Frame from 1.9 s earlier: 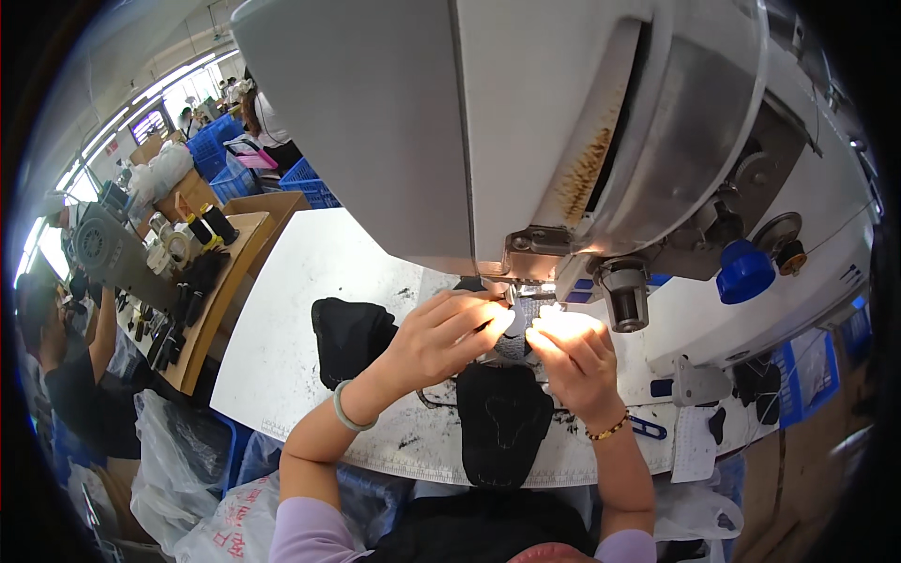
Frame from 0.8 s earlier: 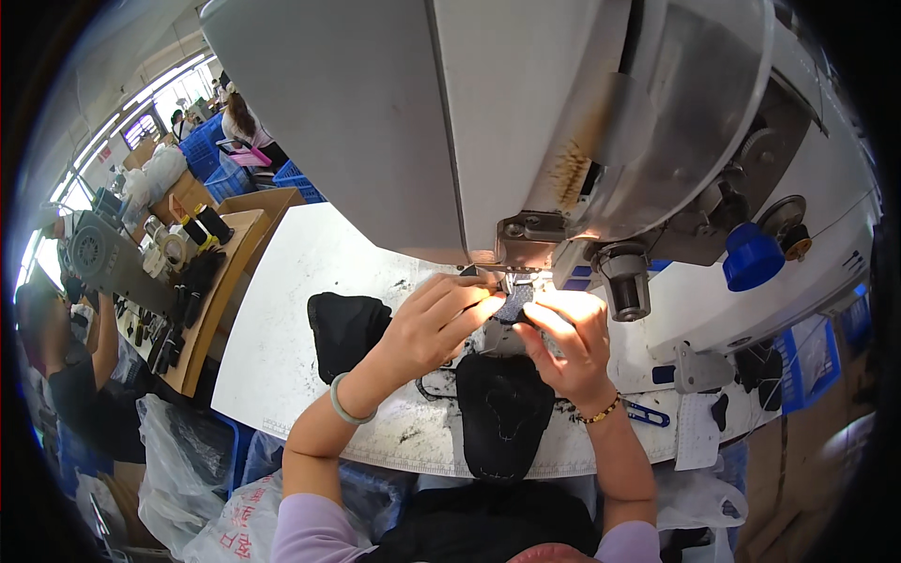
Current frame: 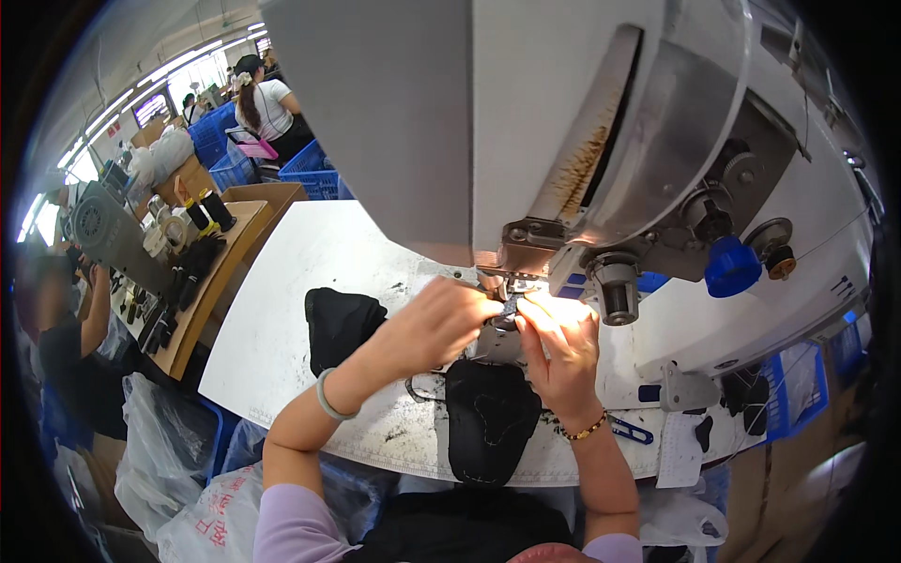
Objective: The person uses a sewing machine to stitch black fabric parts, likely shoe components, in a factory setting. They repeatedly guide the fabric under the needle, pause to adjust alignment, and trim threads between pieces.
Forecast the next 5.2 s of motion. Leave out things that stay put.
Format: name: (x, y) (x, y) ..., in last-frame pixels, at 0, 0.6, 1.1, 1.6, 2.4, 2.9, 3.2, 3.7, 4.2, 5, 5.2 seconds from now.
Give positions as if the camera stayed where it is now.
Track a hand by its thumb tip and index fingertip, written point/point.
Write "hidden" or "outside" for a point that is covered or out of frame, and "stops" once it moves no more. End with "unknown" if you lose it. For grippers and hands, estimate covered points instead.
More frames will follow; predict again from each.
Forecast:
black mesh shoe tongue: (507, 310) (498, 331) (510, 333) (502, 328) (499, 308) (505, 313) (509, 315) (514, 320) (473, 332) (493, 340) (508, 343)
left hand: (473, 331)/(493, 304) (462, 336)/(488, 308) (474, 358)/(500, 314) (472, 331)/(496, 302) (459, 303)/(480, 292) (465, 330)/(490, 299) (474, 339)/(492, 304) (479, 345)/(498, 303) (469, 291)/(483, 288) (486, 326)/(491, 308) (506, 333)/(502, 314)
right hand: (517, 326)/(522, 306) (506, 355)/(510, 351) (521, 365)/(522, 356) (520, 354)/(517, 343) (516, 335)/(515, 322) (523, 331)/(523, 315) (527, 328)/(527, 311) (524, 327)/(527, 300) (500, 357)/(498, 345) (531, 356)/(523, 334) (534, 349)/(540, 325)

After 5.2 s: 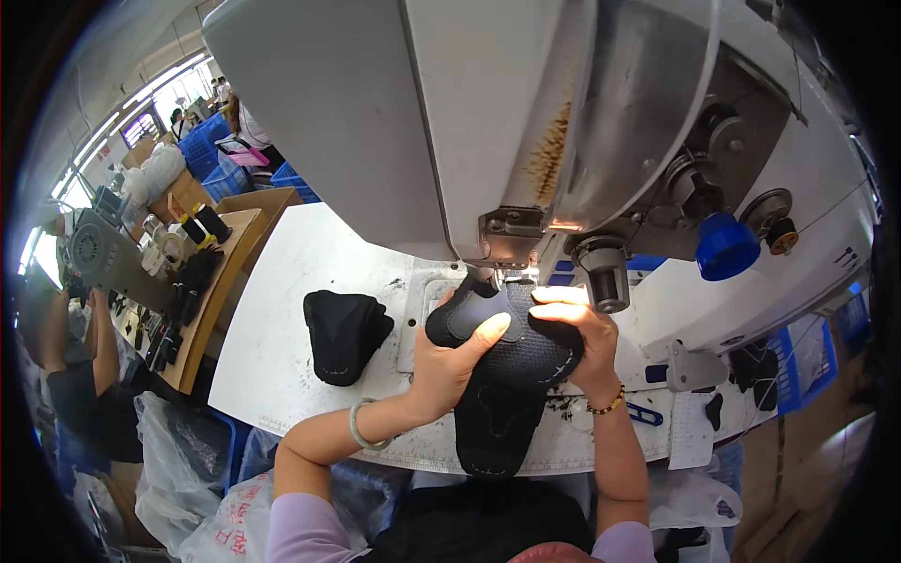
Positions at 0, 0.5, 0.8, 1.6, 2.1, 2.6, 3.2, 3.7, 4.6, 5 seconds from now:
black mesh shoe tongue: (507, 332) (506, 331) (499, 326) (491, 313) (333, 318) (341, 333) stops
black mesh shoe tongue: (497, 429) (497, 429) (497, 429) (497, 429) (497, 429) (497, 429) (513, 444) (478, 473) (443, 448) (467, 412)
small black T-shaped patch: (576, 324) (576, 324) (576, 324) (576, 324) (577, 320) (586, 299) (586, 349) (596, 385) (469, 375) (482, 350)
left hand: (503, 323)/(498, 304) (504, 318)/(497, 298) (491, 297)/(485, 282) (464, 277)/(477, 269) (313, 290)/(321, 291) (411, 358)/(396, 322) (484, 400)/(483, 371) (463, 376)/(462, 353) (466, 369)/(479, 353) (477, 351)/(488, 342)
right hand: (534, 337)/(537, 312) (532, 344)/(537, 315) (549, 326)/(532, 308) (602, 293)/(599, 275) (583, 327)/(593, 312) (595, 303)/(601, 297) (596, 344)/(605, 336) (613, 361)/(616, 350) (494, 360)/(515, 365) (502, 344)/(524, 352)

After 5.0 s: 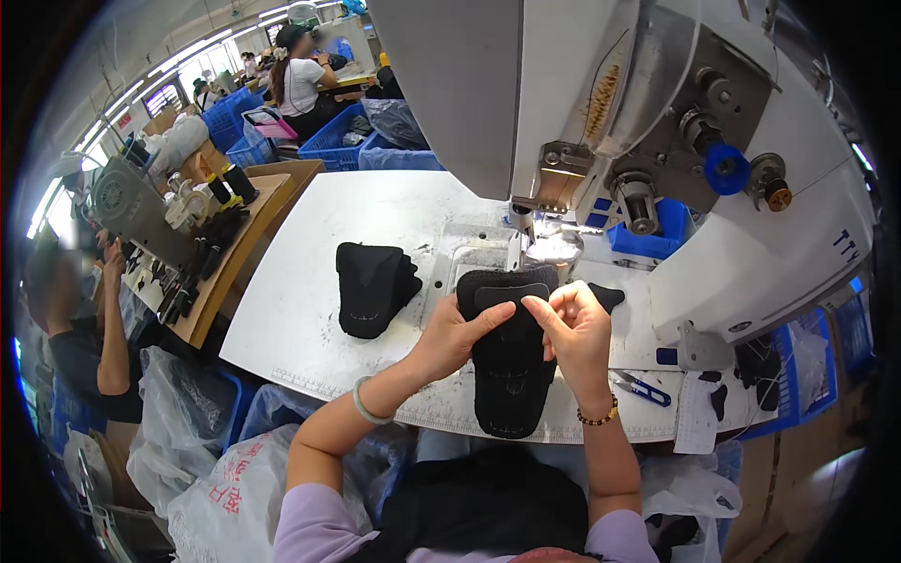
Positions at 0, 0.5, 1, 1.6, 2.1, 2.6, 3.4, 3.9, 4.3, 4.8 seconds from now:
black mesh shoe tongue: (508, 335) (511, 332) (519, 326) (502, 292) (522, 277) (525, 277) (527, 273) (524, 276) (481, 303) (502, 346)
small black T-shaped patch: (512, 301) (517, 301) (526, 302) (517, 266) (523, 252) (526, 254) (525, 253) (524, 254) (479, 281) (503, 318)
left hand: (506, 304)/(515, 300) (512, 303)/(521, 302) (520, 299)/(529, 296) (495, 254)/(506, 253) (511, 236)/(518, 232) (508, 236)/(518, 227) (508, 237)/(519, 230) (514, 239)/(521, 233) (479, 285)/(486, 280) (501, 327)/(501, 326)
right hand: (530, 299)/(549, 311) (532, 298)/(550, 310) (558, 334)/(532, 339) (526, 308)/(512, 282) (546, 292)/(534, 261) (550, 288)/(540, 260) (552, 286)/(544, 264) (546, 288)/(544, 269) (535, 302)/(537, 310) (521, 325)/(517, 314)

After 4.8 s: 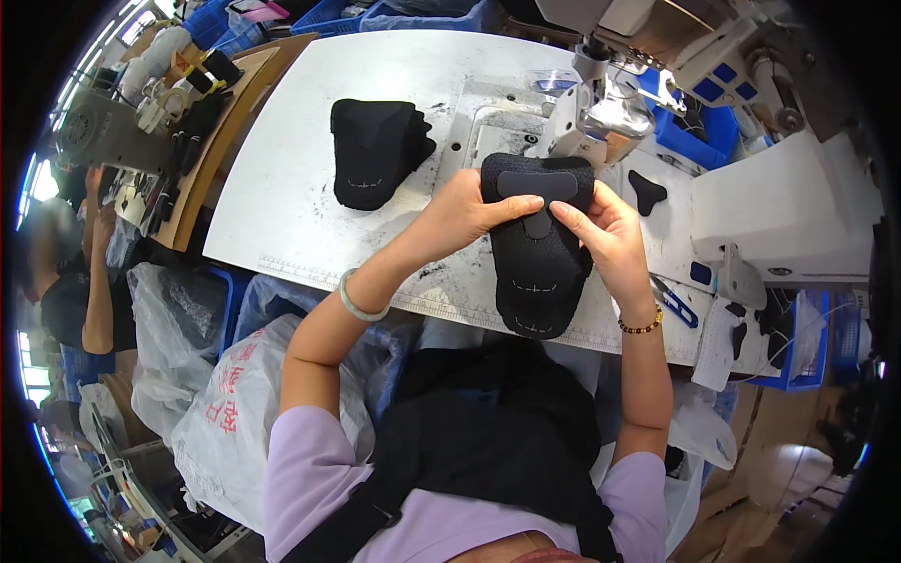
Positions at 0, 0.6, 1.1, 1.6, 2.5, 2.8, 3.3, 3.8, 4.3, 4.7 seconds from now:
black mesh shoe tongue: (536, 228) (544, 248) (547, 245) (549, 241) (549, 238) (548, 238) (553, 223) (532, 183) (560, 150) (571, 138)
small black T-shaped patch: (538, 194) (551, 218) (557, 215) (556, 212) (558, 204) (555, 201) (553, 193) (527, 153) (548, 123) (555, 103)
left hand: (538, 204)/(534, 203) (548, 222)/(548, 219) (553, 217)/(554, 217) (549, 208)/(553, 211) (556, 211)/(553, 205) (549, 206)/(551, 200) (542, 196)/(544, 189) (512, 160)/(518, 155) (533, 121)/(534, 115) (556, 90)/(560, 81)
right hand: (562, 205)/(555, 191) (580, 218)/(589, 208) (585, 213)/(602, 199) (583, 210)/(588, 190) (582, 205)/(597, 176) (581, 195)/(594, 166) (590, 245)/(604, 228) (574, 224)/(550, 194) (599, 182)/(578, 152) (605, 185)/(595, 129)

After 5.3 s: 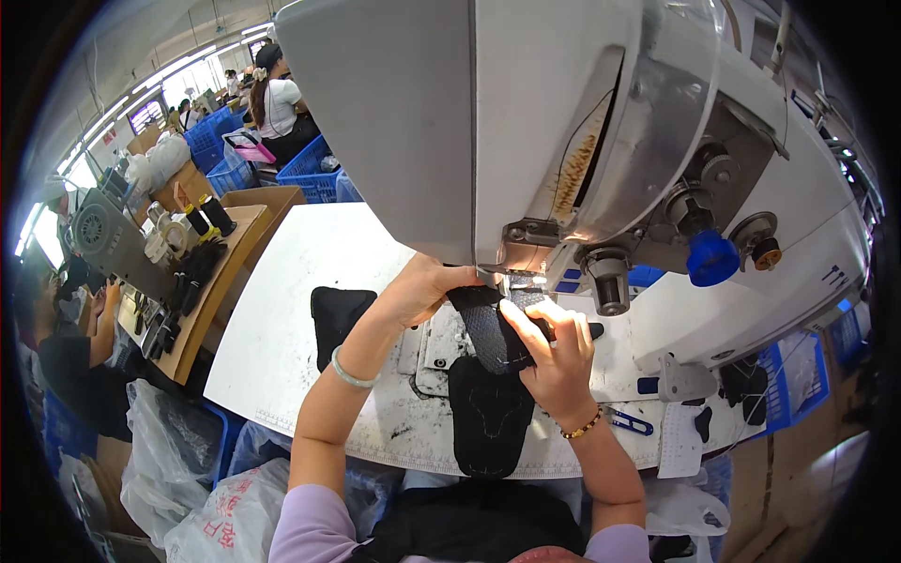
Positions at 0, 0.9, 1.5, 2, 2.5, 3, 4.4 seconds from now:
small black T-shaped patch: (493, 291) hidden hidden hidden hidden hidden (488, 323)
left hand: (492, 276)/(493, 254) (489, 286)/(496, 265) (479, 281)/(483, 256) (478, 278)/(481, 262) (475, 281)/(479, 270) (472, 286)/(477, 284) (492, 323)/(496, 314)
right hand: (526, 352)/(506, 309) (529, 364)/(505, 320) (530, 356)/(507, 316) (552, 344)/(527, 319) (539, 343)/(523, 321) (550, 339)/(534, 314) (544, 340)/(545, 329)

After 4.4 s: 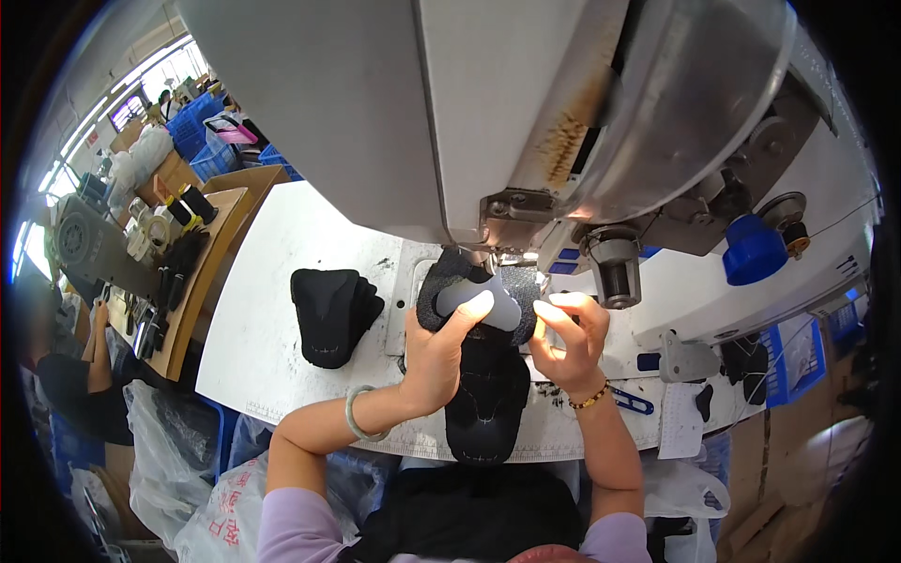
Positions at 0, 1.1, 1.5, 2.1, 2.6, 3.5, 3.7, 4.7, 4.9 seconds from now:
black mesh shoe tongue: (481, 296) (491, 287) (492, 282) (499, 294) (494, 289) (493, 282) (498, 284) (469, 300) (477, 301)
small black T-shaped patch: (479, 300) (493, 293) (503, 291) (511, 296) (497, 286) (491, 273) (497, 275) hidden hidden
left hand: (483, 301)/(487, 291) (452, 315)/(483, 295) (472, 318)/(500, 299) (472, 326)/(498, 301) (462, 298)/(485, 279) (457, 286)/(477, 267) (459, 294)/(479, 277) (454, 300)/(477, 272) (443, 299)/(475, 273)
right hand: (540, 316)/(541, 305) (522, 326)/(510, 313) (518, 327)/(511, 313) (536, 323)/(530, 316) (519, 322)/(505, 307) (512, 306)/(512, 283) (515, 317)/(514, 302) (515, 307)/(514, 287) (525, 312)/(524, 299)

